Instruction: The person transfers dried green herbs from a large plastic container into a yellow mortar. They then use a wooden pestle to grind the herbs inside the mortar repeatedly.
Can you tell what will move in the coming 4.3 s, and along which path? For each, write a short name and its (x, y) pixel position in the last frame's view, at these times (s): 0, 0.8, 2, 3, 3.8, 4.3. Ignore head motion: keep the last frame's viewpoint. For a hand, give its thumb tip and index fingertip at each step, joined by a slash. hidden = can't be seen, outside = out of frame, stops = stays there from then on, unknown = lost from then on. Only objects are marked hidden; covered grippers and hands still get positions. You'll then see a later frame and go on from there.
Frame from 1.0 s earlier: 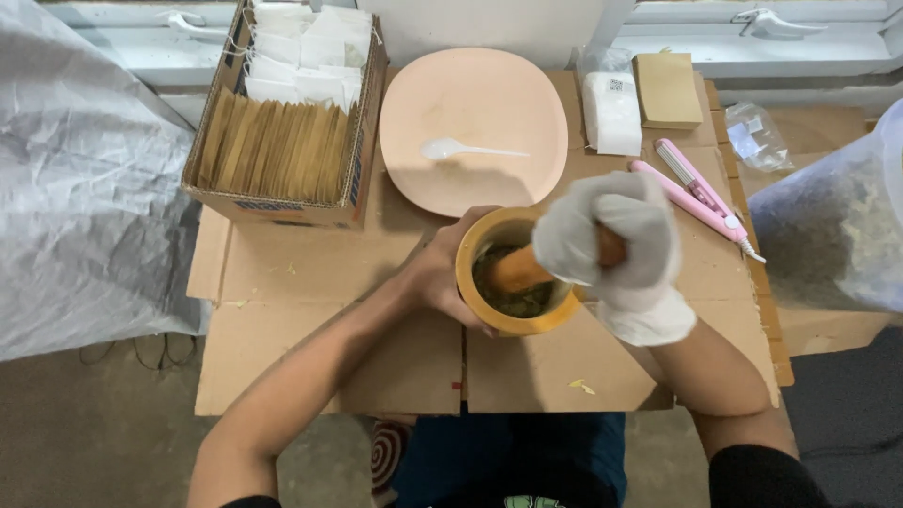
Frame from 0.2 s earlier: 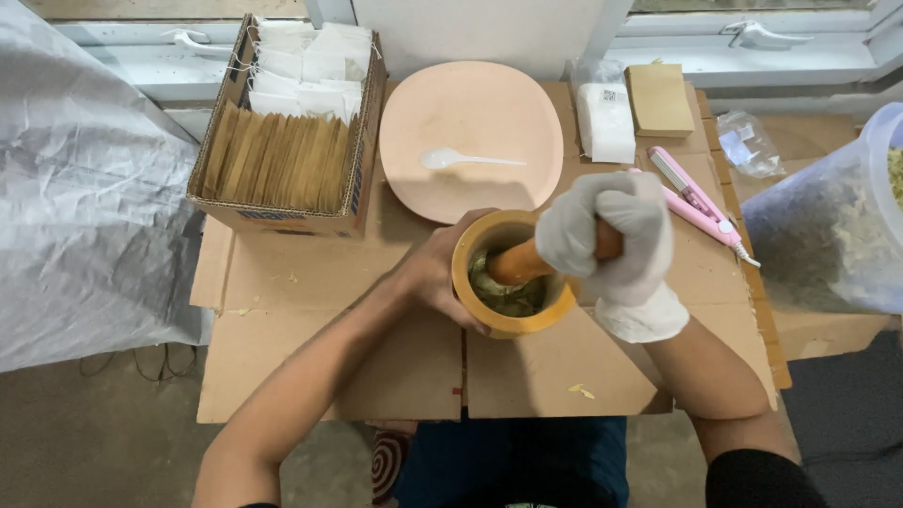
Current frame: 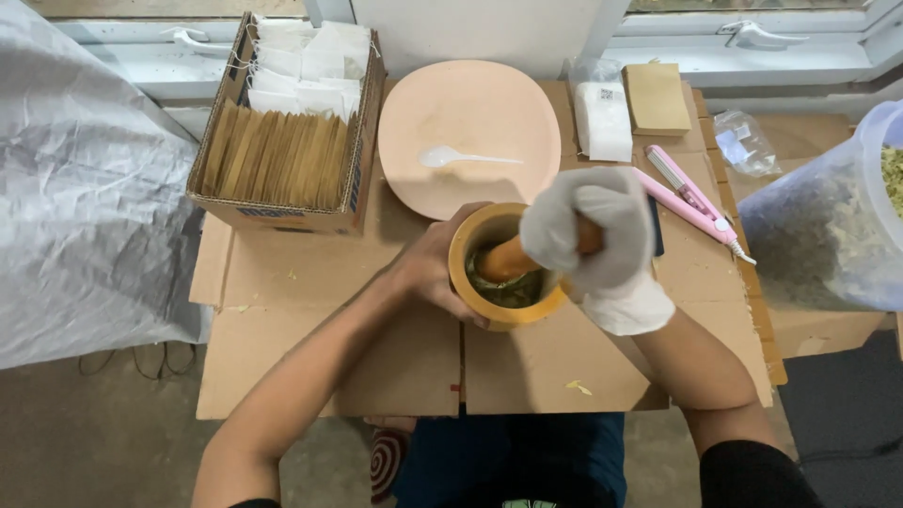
wooden pestle: (538, 250) (543, 265) (524, 262) (542, 264) (533, 258) (558, 247)
right hand: (574, 196)/(574, 238) (574, 204)/(585, 250) (542, 213)/(531, 258) (584, 210)/(575, 276) (566, 217)/(564, 271) (598, 240)/(589, 273)

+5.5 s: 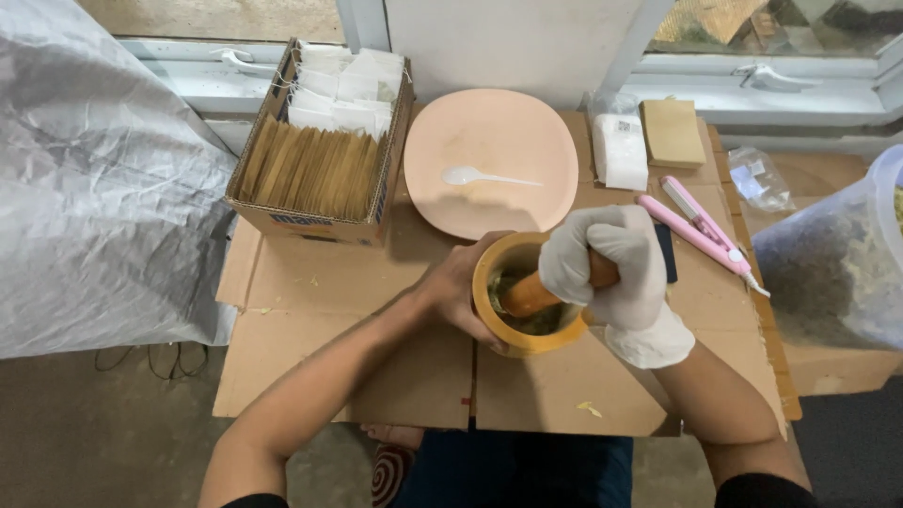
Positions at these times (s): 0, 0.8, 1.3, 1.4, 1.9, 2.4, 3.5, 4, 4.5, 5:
right hand: (582, 233)/(577, 275) (556, 244)/(543, 290) (569, 229)/(558, 269) (560, 233)/(555, 274) (550, 236)/(556, 280) (570, 237)/(559, 280) (574, 223)/(560, 266) (588, 238)/(572, 290) (545, 245)/(548, 296) (558, 226)/(550, 276)

